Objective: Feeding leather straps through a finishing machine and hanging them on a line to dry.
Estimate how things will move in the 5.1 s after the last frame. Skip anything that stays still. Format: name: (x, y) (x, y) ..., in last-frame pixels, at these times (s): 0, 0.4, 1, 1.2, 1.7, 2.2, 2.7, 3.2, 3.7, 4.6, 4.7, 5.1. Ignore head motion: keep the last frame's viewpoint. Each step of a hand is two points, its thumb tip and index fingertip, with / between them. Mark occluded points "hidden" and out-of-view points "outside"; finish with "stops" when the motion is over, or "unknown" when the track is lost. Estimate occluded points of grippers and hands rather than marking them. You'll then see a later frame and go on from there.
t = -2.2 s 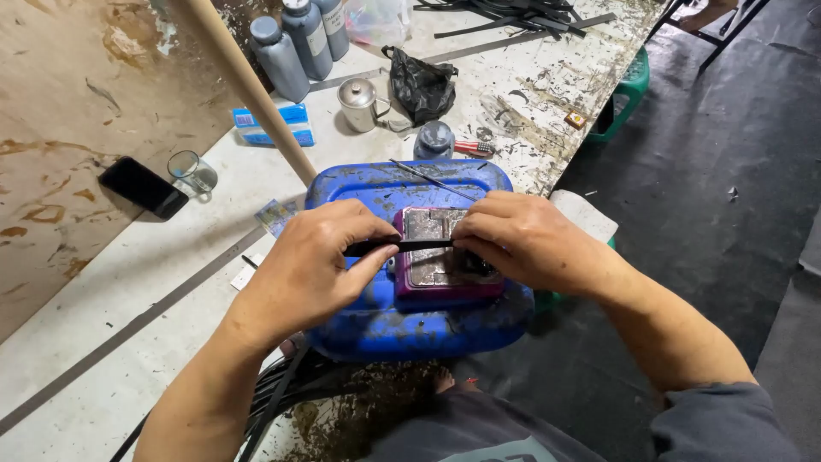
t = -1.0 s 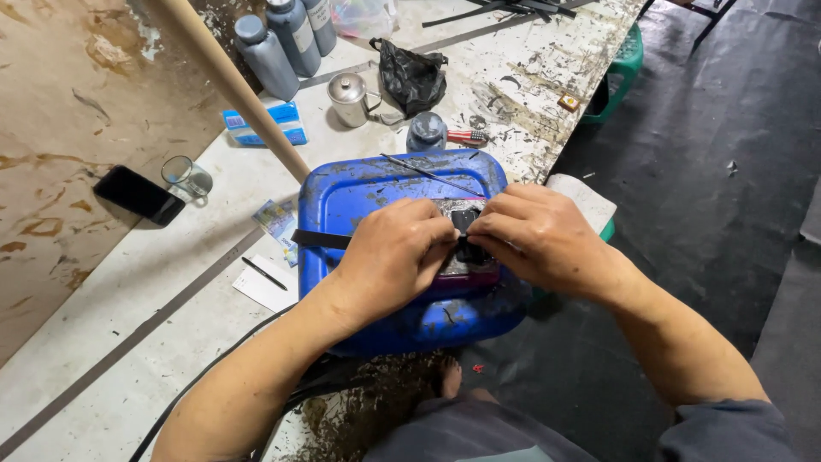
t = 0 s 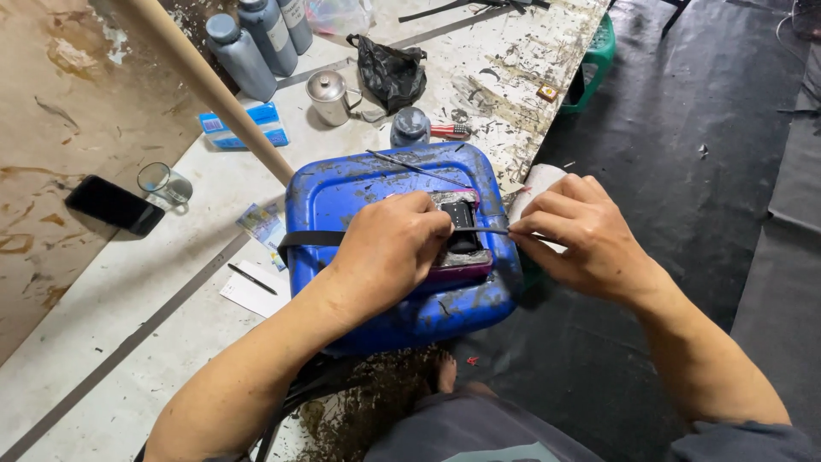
right hand: (513, 234)/(521, 236) (487, 227)/(494, 229) (503, 230)/(510, 233) (504, 229)/(509, 226) (517, 223)/(525, 227) (509, 221)/(516, 224) (482, 223)/(490, 225) (474, 224)/(482, 227) (466, 221)/(472, 222) (512, 226)/(521, 228) (482, 226)/(491, 223) (511, 223)/(521, 227)

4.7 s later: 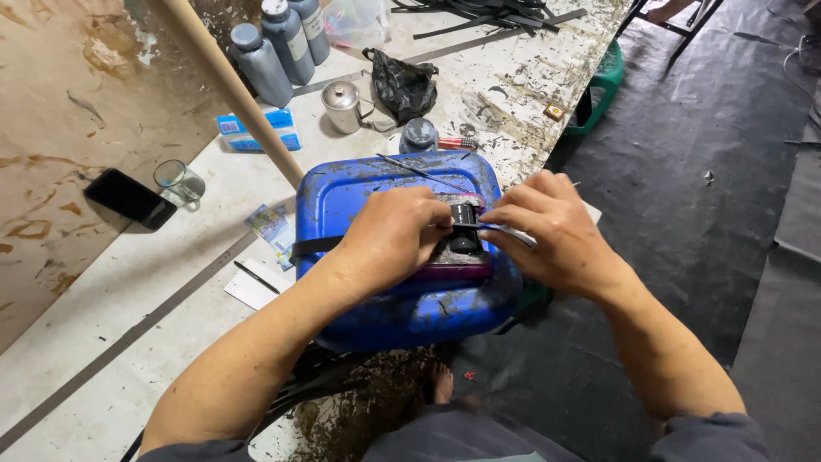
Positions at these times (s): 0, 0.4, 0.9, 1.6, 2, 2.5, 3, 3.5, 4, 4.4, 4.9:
left hand: (439, 228)/(442, 235) (439, 226)/(442, 233) (439, 227)/(444, 233) (442, 225)/(444, 232) (445, 223)/(444, 230) (446, 223)/(445, 228) (447, 224)/(444, 228) (447, 226)/(447, 228) (445, 223)/(449, 227) (448, 218)/(448, 222) (447, 218)/(449, 219)
right hand: (482, 229)/(491, 226) (510, 227)/(519, 232) (514, 231)/(522, 237) (483, 226)/(488, 225) (509, 228)/(515, 231) (509, 226)/(515, 231) (490, 225)/(499, 228) (472, 222)/(480, 227) (468, 222)/(477, 225) (510, 231)/(521, 235) (509, 228)/(518, 231)

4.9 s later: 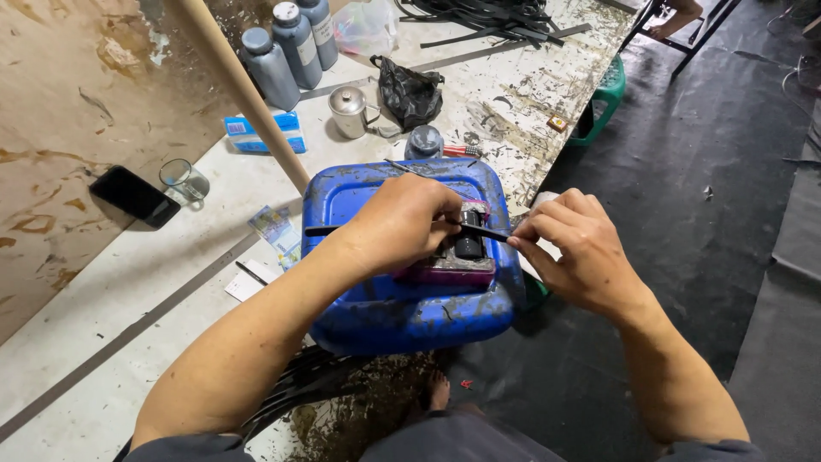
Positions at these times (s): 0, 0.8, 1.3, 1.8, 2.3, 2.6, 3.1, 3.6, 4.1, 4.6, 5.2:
black leather strap: (482, 231) (468, 227) (468, 226) (468, 226) (476, 229) (491, 232) (502, 233) (507, 224) stops
left hand: (452, 225)/(454, 227) (452, 227)/(455, 226) (454, 228)/(456, 228) (450, 226)/(458, 228) (447, 226)/(460, 234) (452, 232)/(477, 235) (457, 231)/(490, 230) (456, 230)/(493, 227) (452, 232)/(497, 225) stops
right hand: (513, 238)/(522, 241) (477, 228)/(488, 234) (476, 226)/(483, 230) (479, 227)/(485, 230) (488, 229)/(494, 233) (508, 229)/(509, 236) (521, 226)/(528, 234) (530, 210)/(549, 229) (551, 205)/(551, 226) (541, 210)/(544, 226) (535, 220)/(536, 237)

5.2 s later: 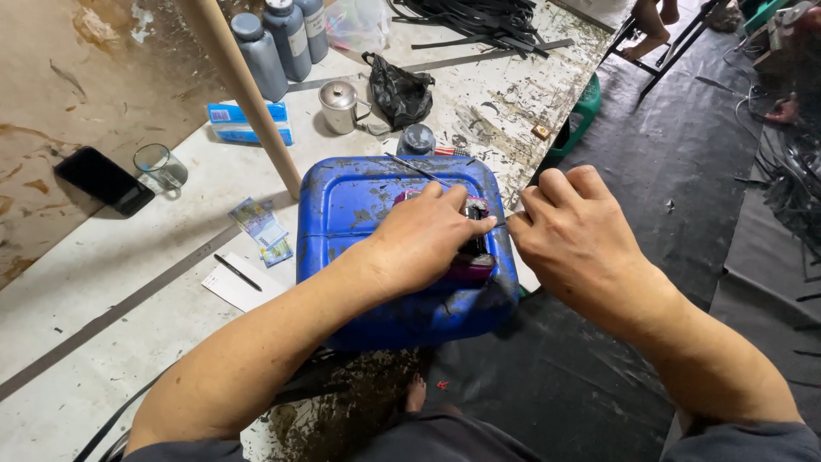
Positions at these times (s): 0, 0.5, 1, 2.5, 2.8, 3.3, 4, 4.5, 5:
black leather strap: (502, 223) (553, 264) (559, 329) outside outside outside outside outside outside
left hand: (454, 234)/(496, 223) (510, 293)/(506, 276) (568, 340)/(564, 359) outside outside outside outside outside outside
right hand: (535, 220)/(535, 237) (583, 269)/(588, 284) (585, 349)/(585, 353) outside outside outside outside outside outside

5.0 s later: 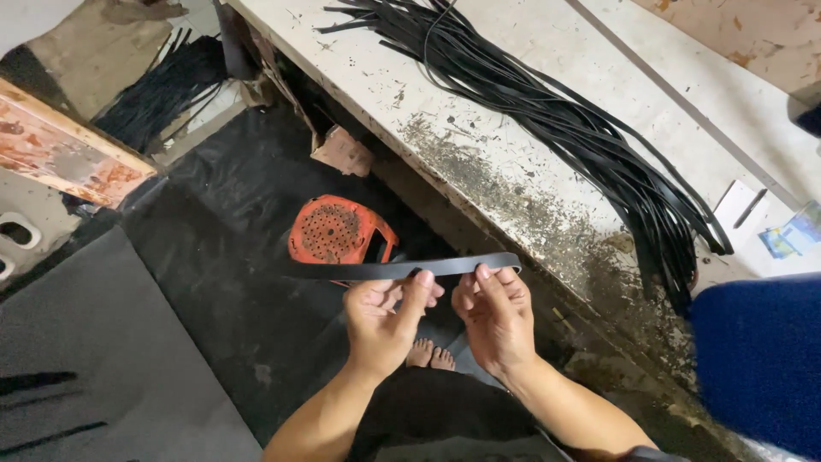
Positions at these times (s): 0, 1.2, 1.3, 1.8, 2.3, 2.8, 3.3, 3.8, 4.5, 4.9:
black leather strap: (417, 268) (413, 276) (404, 276) (389, 266) (384, 261) (386, 262) (389, 258) (400, 255) (406, 253) (419, 256)
left hand: (428, 277)/(437, 289) (417, 285)/(431, 308) (401, 287)/(415, 299) (386, 281)/(397, 294) (389, 272)/(403, 289) (370, 280)/(382, 303) (380, 274)/(390, 300) (392, 271)/(400, 276) (396, 271)/(408, 275) (388, 279)/(399, 281)
right hand: (480, 271)/(476, 285) (448, 281)/(457, 302) (459, 271)/(456, 294) (440, 259)/(438, 271) (426, 259)/(421, 270) (448, 246)/(447, 259) (447, 242)/(444, 252) (449, 244)/(442, 255) (461, 244)/(456, 257) (499, 233)/(496, 249)

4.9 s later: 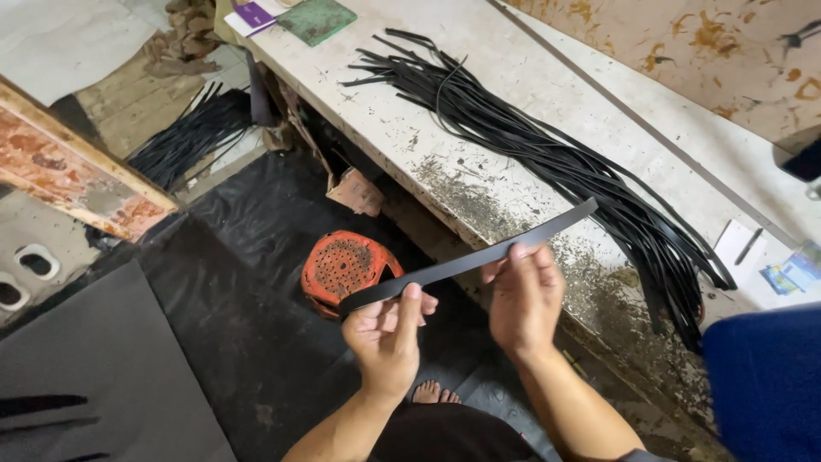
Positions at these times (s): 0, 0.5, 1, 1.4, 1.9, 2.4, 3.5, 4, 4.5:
black leather strap: (443, 271) (458, 261) (428, 247) (381, 221) (310, 172) (251, 106) outside outside outside
left hand: (415, 290)/(425, 293) (434, 286)/(441, 288) (437, 257)/(439, 276) (401, 229)/(402, 251) (317, 177)/(320, 199) (245, 91)/(247, 115) outside/(216, 2) outside outside
right hand: (515, 252)/(512, 266) (559, 237)/(557, 253) (492, 227)/(500, 238) (434, 210)/(442, 219) (375, 169)/(380, 180) (313, 106)/(320, 115) outside outside outside

